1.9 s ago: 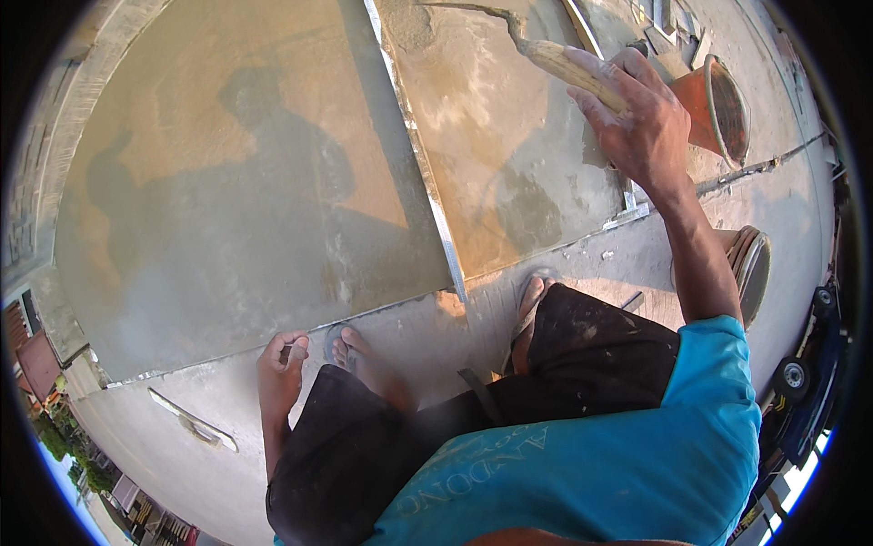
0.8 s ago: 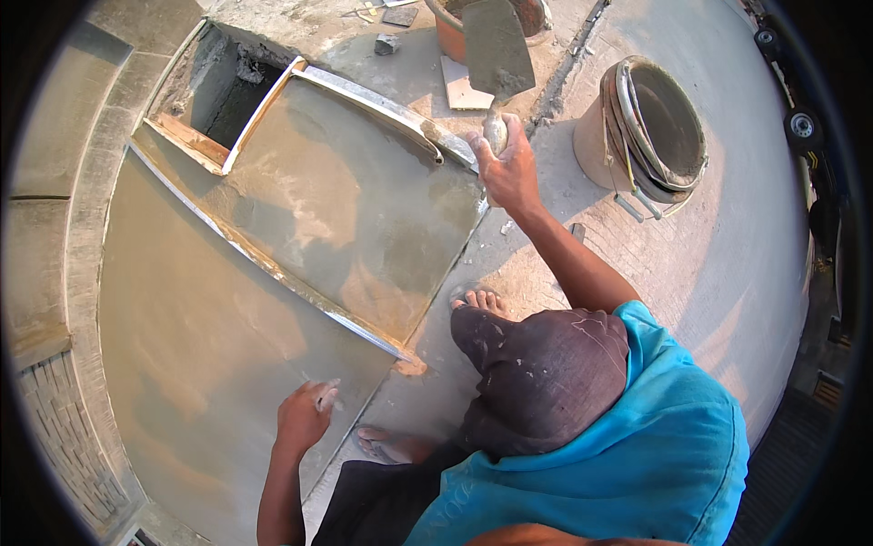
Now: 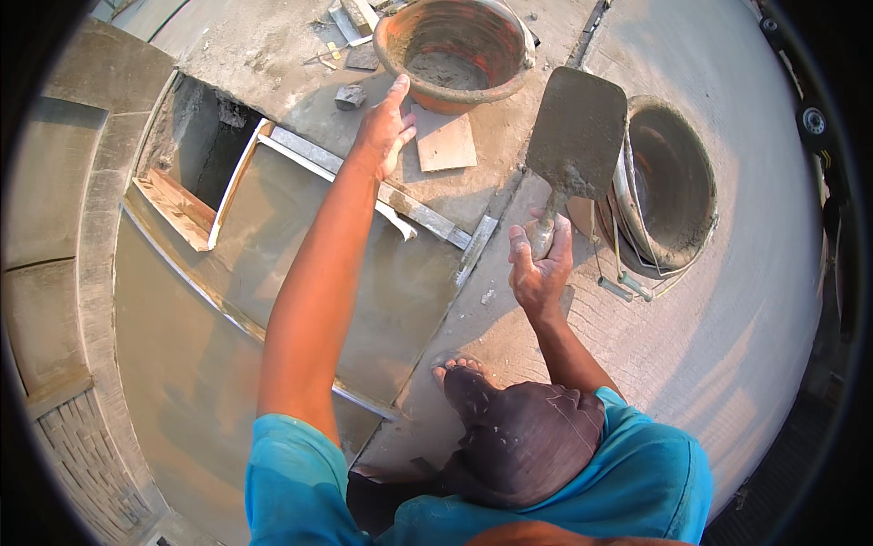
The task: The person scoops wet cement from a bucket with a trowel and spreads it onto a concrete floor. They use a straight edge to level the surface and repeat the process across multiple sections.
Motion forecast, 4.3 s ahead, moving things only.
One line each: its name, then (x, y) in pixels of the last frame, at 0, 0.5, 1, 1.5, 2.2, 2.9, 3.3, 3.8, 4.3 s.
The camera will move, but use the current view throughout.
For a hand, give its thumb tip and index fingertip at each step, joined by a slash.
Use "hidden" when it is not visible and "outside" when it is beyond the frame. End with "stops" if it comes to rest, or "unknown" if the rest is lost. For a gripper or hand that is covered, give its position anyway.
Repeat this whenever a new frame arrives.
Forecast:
steel trowel with wooden handle: (566, 175) (624, 207) (267, 262) (190, 380) (263, 504) (343, 520) (365, 521) (336, 486) (250, 362)
orange cement bucket: (453, 52) (360, 166) (275, 530) (384, 544) (381, 535) (355, 528) (350, 523) (360, 536) (371, 536)
left hand: (408, 77)/(401, 92) (237, 171)/(287, 169) outside outside outside outside (370, 543)/outside outside outside
right hand: (515, 232)/(532, 215) (545, 251)/(564, 214) (293, 305)/(296, 277) (226, 403)/(227, 371) (286, 508)/(267, 503) (358, 517)/(348, 509) (374, 523)/(376, 511) (347, 490)/(362, 481) (283, 385)/(279, 358)

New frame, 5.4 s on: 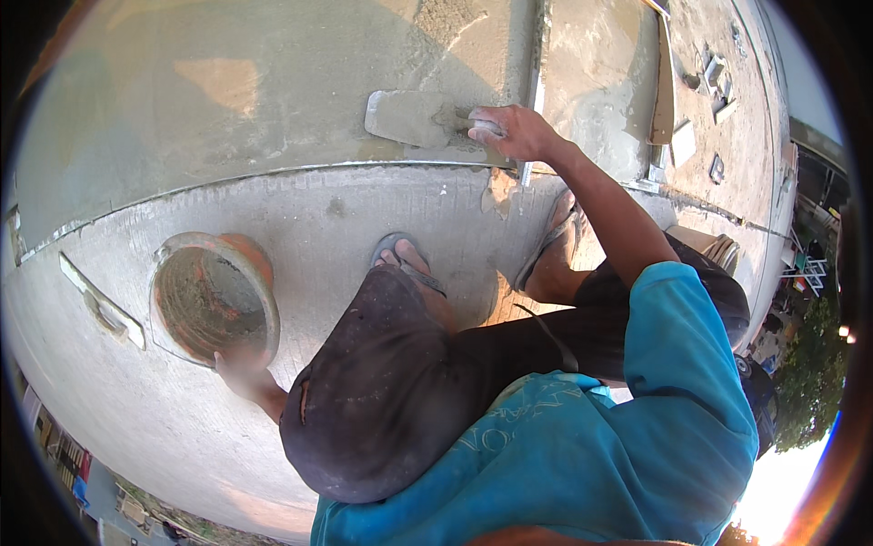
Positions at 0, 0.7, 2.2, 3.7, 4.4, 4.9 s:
steel trowel with wooden handle: (439, 120) (420, 54) (524, 94) (161, 296) stops
orange cement bucket: (216, 300) (218, 298) (214, 299) (175, 320) stops
long aluminium straight edge: (543, 41) (543, 41) (543, 41) (474, 45) outside outside
left hand: (217, 357)/(224, 348) (219, 353)/(222, 341) (198, 355)/(206, 340) (434, 198)/(417, 187) (409, 175)/(397, 173) (419, 184)/(412, 179)
right hand: (471, 128)/(474, 111) (444, 72)/(452, 65) (508, 83)/(522, 81) (452, 95)/(474, 95) (422, 95)/(442, 94) (433, 97)/(450, 96)

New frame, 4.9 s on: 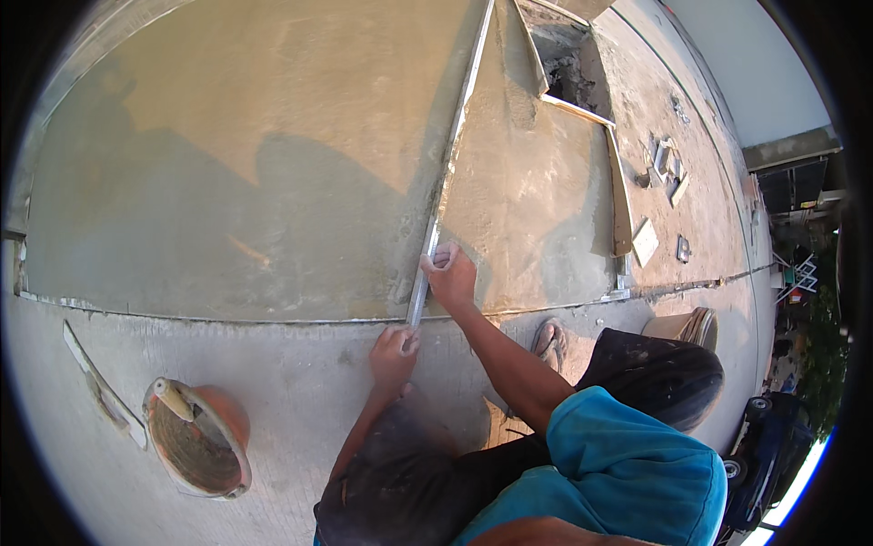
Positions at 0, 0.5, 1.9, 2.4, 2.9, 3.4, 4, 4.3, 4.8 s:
long aluminium straight edge: (456, 139) (470, 142) (418, 174) (381, 166) (338, 163) (347, 110) (302, 141) (301, 164) (321, 162)
left hand: (416, 335)/(409, 331) (442, 343)/(439, 339) (409, 329)/(397, 325) (370, 324)/(359, 321) (317, 320)/(309, 320) (305, 327)/(297, 329) (296, 330)/(288, 336) (301, 326)/(291, 328) (331, 335)/(321, 329)
right hand: (423, 258)/(437, 255) (449, 260)/(460, 259) (404, 262)/(419, 262) (363, 253)/(381, 252) (316, 247)/(333, 242) (299, 258)/(314, 243) (292, 256)/(307, 250) (302, 221)/(325, 226) (315, 232)/(337, 233)

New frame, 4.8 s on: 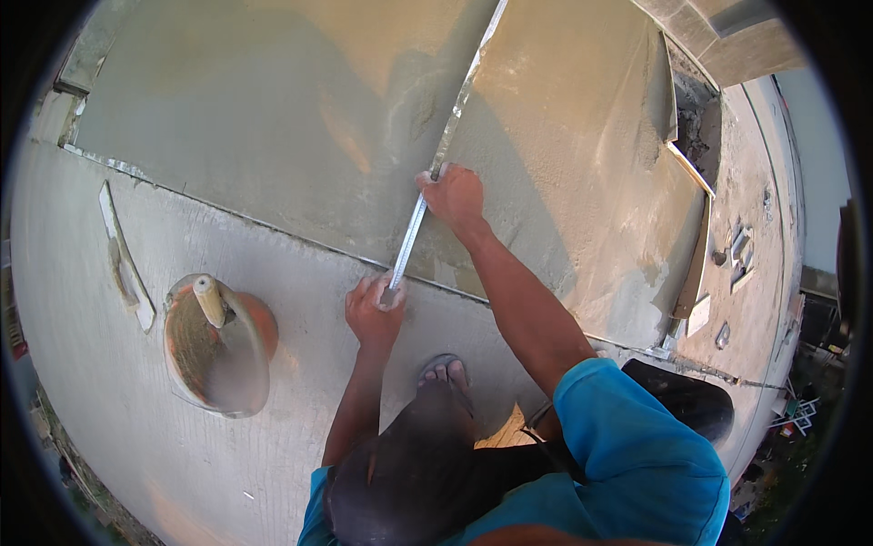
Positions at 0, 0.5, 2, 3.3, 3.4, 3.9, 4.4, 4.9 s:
long aluminium straight edge: (457, 112) (384, 83) (464, 84) (526, 103) (526, 104) (543, 112) (560, 124) (569, 137)
left hand: (397, 285)/(390, 276) (343, 264)/(334, 253) (424, 282)/(417, 263) (489, 302)/(480, 283) (489, 303)/(482, 284) (500, 309)/(494, 291) (508, 314)/(504, 296) (519, 319)/(515, 302)
right hand: (420, 178)/(441, 186) (353, 159)/(372, 163) (428, 178)/(447, 183) (487, 200)/(502, 203) (488, 201)/(503, 204) (504, 207)/(516, 213) (517, 215)/(529, 219) (528, 221)/(541, 227)

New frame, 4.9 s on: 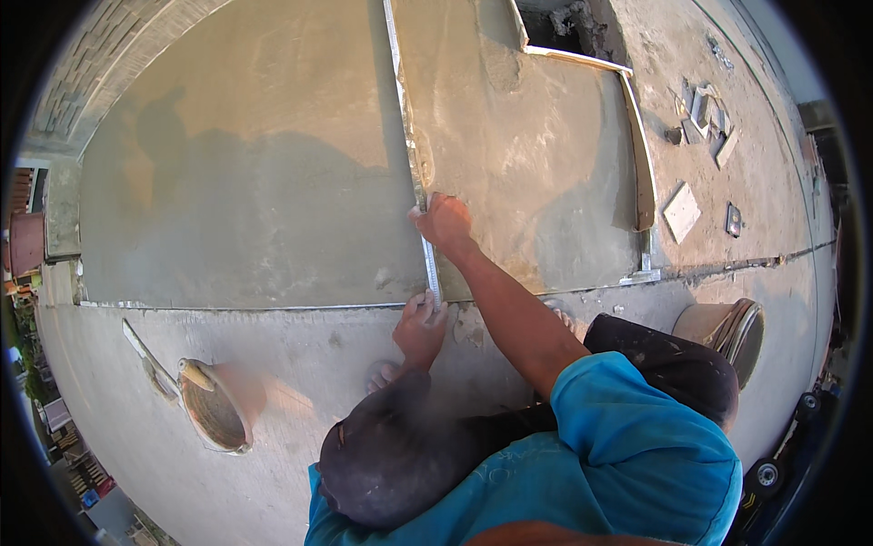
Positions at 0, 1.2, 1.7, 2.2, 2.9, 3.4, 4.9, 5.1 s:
long aluminium straight edge: (406, 116) (401, 124) (405, 131) (410, 117) (411, 113) (404, 123) (433, 114) (431, 109)
left hand: (443, 307)/(432, 292) (430, 310)/(415, 290) (439, 307)/(423, 281) (447, 312)/(429, 287) (429, 310)/(414, 284) (432, 307)/(418, 282) (441, 304)/(426, 286) (440, 307)/(425, 292)
right hand: (411, 212)/(433, 210) (400, 221)/(418, 213) (406, 217)/(425, 210) (413, 220)/(430, 215) (405, 216)/(422, 211) (403, 216)/(421, 210) (437, 205)/(426, 208) (435, 193)/(427, 197)

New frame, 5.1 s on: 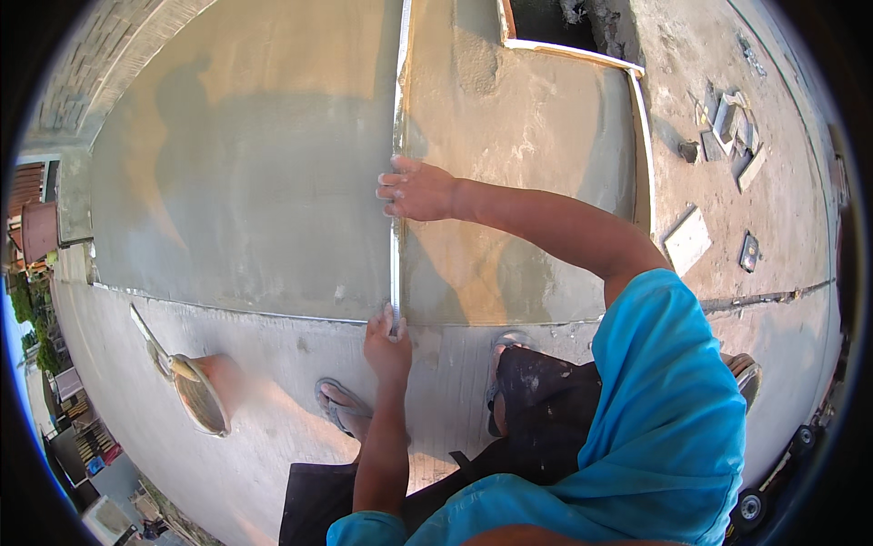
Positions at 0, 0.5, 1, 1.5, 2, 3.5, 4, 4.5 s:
long aluminium straight edge: (400, 116) (415, 106) (432, 101) (442, 102) (452, 102) (479, 139) (459, 130) (446, 98)
left hand: (402, 324)/(389, 308) (418, 320)/(407, 303) (429, 318)/(418, 300) (436, 318)/(426, 300) (448, 321)/(438, 300) (476, 324)/(466, 303) (449, 340)/(440, 321) (427, 317)/(417, 297)
right hand: (400, 209)/(394, 212) (417, 204)/(417, 205) (432, 200)/(429, 201) (441, 200)/(440, 199) (454, 200)/(450, 200) (486, 198)/(475, 199) (458, 225)/(455, 224) (436, 198)/(436, 197)

